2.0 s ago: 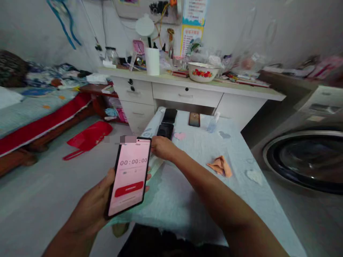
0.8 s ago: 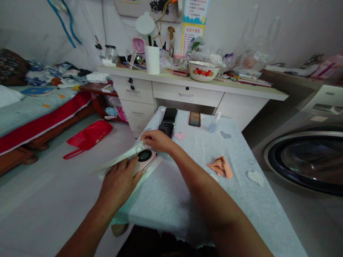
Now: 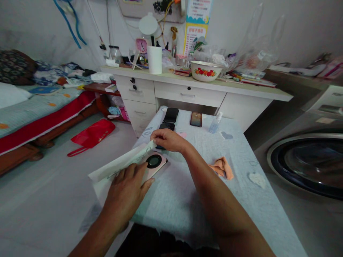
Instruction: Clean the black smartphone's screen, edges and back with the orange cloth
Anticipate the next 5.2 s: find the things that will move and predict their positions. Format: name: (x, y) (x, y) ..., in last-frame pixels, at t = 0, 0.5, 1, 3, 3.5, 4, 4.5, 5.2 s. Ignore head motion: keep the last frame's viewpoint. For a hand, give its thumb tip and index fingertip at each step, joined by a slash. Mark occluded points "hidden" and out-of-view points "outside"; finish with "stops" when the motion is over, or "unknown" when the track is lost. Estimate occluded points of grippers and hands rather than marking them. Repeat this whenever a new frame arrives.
pale smartphone with round camera: (152, 166) (144, 160) (146, 160) (140, 175) hidden hidden hidden hidden
white folded paper sheet: (115, 168) (130, 156) (132, 157) (148, 190) (146, 172) (143, 166) (139, 167) (146, 179)
left hand: (149, 178)/(148, 163) (143, 171)/(142, 158) (144, 171)/(143, 158) unknown
right hand: (156, 141)/(153, 144) (154, 139)/(151, 132) (158, 163)/(156, 158) (169, 175)/(166, 166) (173, 172)/(168, 155) (166, 170)/(163, 162) (164, 172)/(158, 166) (169, 169)/(165, 161)

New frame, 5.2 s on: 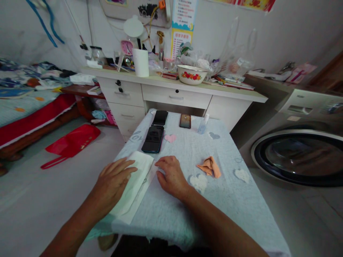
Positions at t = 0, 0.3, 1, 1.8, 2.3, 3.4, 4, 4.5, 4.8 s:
white folded paper sheet: (133, 186) (135, 186) (131, 169) (138, 175) stops
black smartphone: (153, 138) (153, 138) (153, 138) (156, 134) (156, 135) (184, 148) (187, 157) (190, 158) (190, 158)
orange cloth: (210, 167) (210, 167) (210, 167) (207, 167) (204, 167) (205, 159) (202, 160) (199, 161) (199, 166)
left hand: (129, 177)/(137, 171) (129, 180)/(132, 166) (143, 189)/(146, 175) (160, 143)/(152, 138) (162, 145)/(151, 139) (184, 159)/(181, 147) (191, 172)/(184, 159) (193, 160)/(194, 159) (195, 162)/(193, 155)
right hand: (157, 173)/(154, 166) (149, 184)/(147, 176) (153, 181)/(151, 173) (192, 160)/(188, 155) (207, 159)/(215, 162) (207, 157)/(207, 155) (203, 157)/(204, 157) (196, 168)/(196, 161) (200, 159)/(197, 161)

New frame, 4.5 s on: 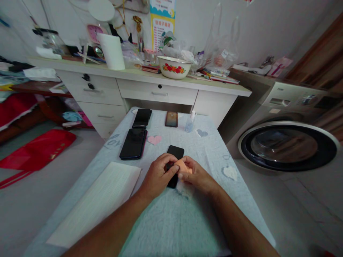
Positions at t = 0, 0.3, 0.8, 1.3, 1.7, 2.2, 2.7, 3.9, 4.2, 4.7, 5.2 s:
orange cloth: (183, 168) (184, 173) (180, 174) (181, 174) (187, 167) (191, 153) (190, 148) (195, 146) (194, 147) (192, 149) (191, 149)
small clear spray bottle: (190, 123) (190, 123) (190, 123) (190, 123) (190, 123) (190, 123) (190, 123) (191, 119) (181, 120) (173, 148) (176, 155)
small clear bottle cap: (193, 114) (193, 114) (193, 114) (193, 114) (193, 114) (193, 114) (193, 114) (194, 113) (185, 111) (179, 139) (185, 147)
left hand: (178, 166)/(179, 164) (179, 167)/(178, 160) (177, 170)/(178, 156) (177, 168)/(179, 163) (171, 164)/(172, 160) (167, 165)/(171, 160) (174, 150)/(176, 149) (196, 123)/(194, 120) (187, 124)/(183, 119) (178, 152)/(175, 147) (178, 160)/(176, 148)
right hand: (180, 176)/(181, 166) (185, 164)/(182, 166) (185, 166)/(180, 160) (186, 163)/(178, 168) (186, 163)/(187, 161) (189, 145)/(189, 151) (188, 143)/(186, 141) (196, 140)/(194, 142) (194, 142)/(193, 142) (191, 143)/(191, 144) (184, 148)/(182, 143)

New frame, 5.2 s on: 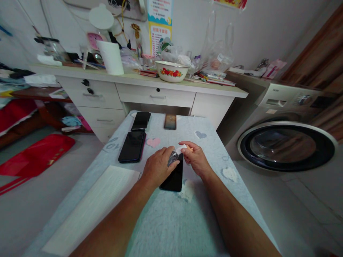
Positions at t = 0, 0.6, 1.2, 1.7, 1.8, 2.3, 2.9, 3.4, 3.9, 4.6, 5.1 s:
orange cloth: (189, 151) (189, 151) (191, 148) (192, 147) (192, 147) (182, 153) (180, 153) stops
small clear spray bottle: (174, 156) (174, 158) (163, 145) (163, 145) (163, 145) (166, 150) (163, 151) (165, 156) stops
left hand: (176, 161)/(175, 150) (177, 165)/(178, 152) (166, 150)/(164, 140) (166, 152)/(162, 135) (166, 151)/(163, 135) (169, 154)/(169, 139) (164, 157)/(168, 139) (166, 161)/(172, 143) stops
right hand: (182, 149)/(180, 145) (187, 145)/(185, 146) (187, 151)/(189, 150) (194, 144)/(194, 143) (191, 143)/(191, 146) (182, 149)/(181, 150) (178, 150)/(178, 149) (177, 150)/(177, 150) (178, 151)/(178, 151) (176, 154)/(176, 152) (177, 154)/(177, 152)

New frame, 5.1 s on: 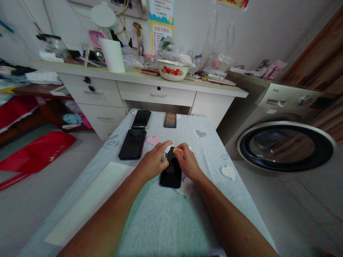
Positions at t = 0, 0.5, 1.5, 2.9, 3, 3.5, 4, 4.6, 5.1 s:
orange cloth: (178, 152) (178, 152) (179, 152) (196, 147) (195, 146) hidden hidden (187, 153) (184, 155)
small clear spray bottle: (165, 153) (165, 154) (165, 152) (160, 145) (161, 145) (164, 145) (165, 148) (168, 153) (169, 154)
small clear bottle cap: hidden hidden hidden hidden hidden (187, 149) (185, 148) (180, 145) (176, 148)
left hand: (165, 160)/(172, 143) (165, 160)/(172, 142) (165, 158)/(172, 141) (165, 150)/(162, 139) (165, 150)/(163, 138) (166, 152)/(166, 138) (167, 152)/(168, 142) (168, 157)/(172, 146) (170, 160)/(175, 148)
right hand: (177, 151)/(177, 149) (177, 151)/(177, 149) (178, 151)/(178, 149) (190, 147)/(193, 145) (191, 148)/(192, 144) (189, 149)/(187, 148) (188, 149)/(188, 150) (184, 145)/(182, 146) (180, 148)/(178, 150)

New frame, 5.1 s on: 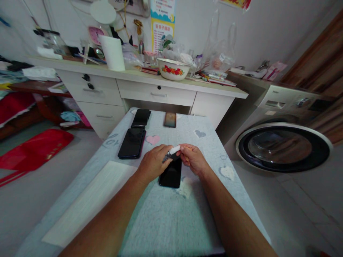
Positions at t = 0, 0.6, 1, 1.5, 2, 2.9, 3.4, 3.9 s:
orange cloth: (184, 155) (191, 150) (189, 150) (190, 149) (190, 149) (188, 150) (183, 150) (183, 150)
small clear spray bottle: (169, 154) (166, 137) (170, 123) (180, 121) (185, 118) (184, 123) stops
small clear bottle cap: (177, 148) (169, 130) (171, 116) (180, 116) (186, 112) stops
left hand: (170, 159)/(175, 148) (170, 144)/(167, 130) (173, 133)/(170, 121) (183, 127)/(182, 120) (186, 123)/(186, 117) (170, 162)/(169, 151) (169, 186)/(163, 155) (173, 188)/(165, 154)
right hand: (180, 148)/(178, 150) (194, 141)/(189, 143) (190, 148)/(190, 144) (191, 143)/(191, 143) (190, 143)/(189, 144) (188, 144)/(189, 145) (182, 148)/(182, 147) (181, 150)/(180, 149)

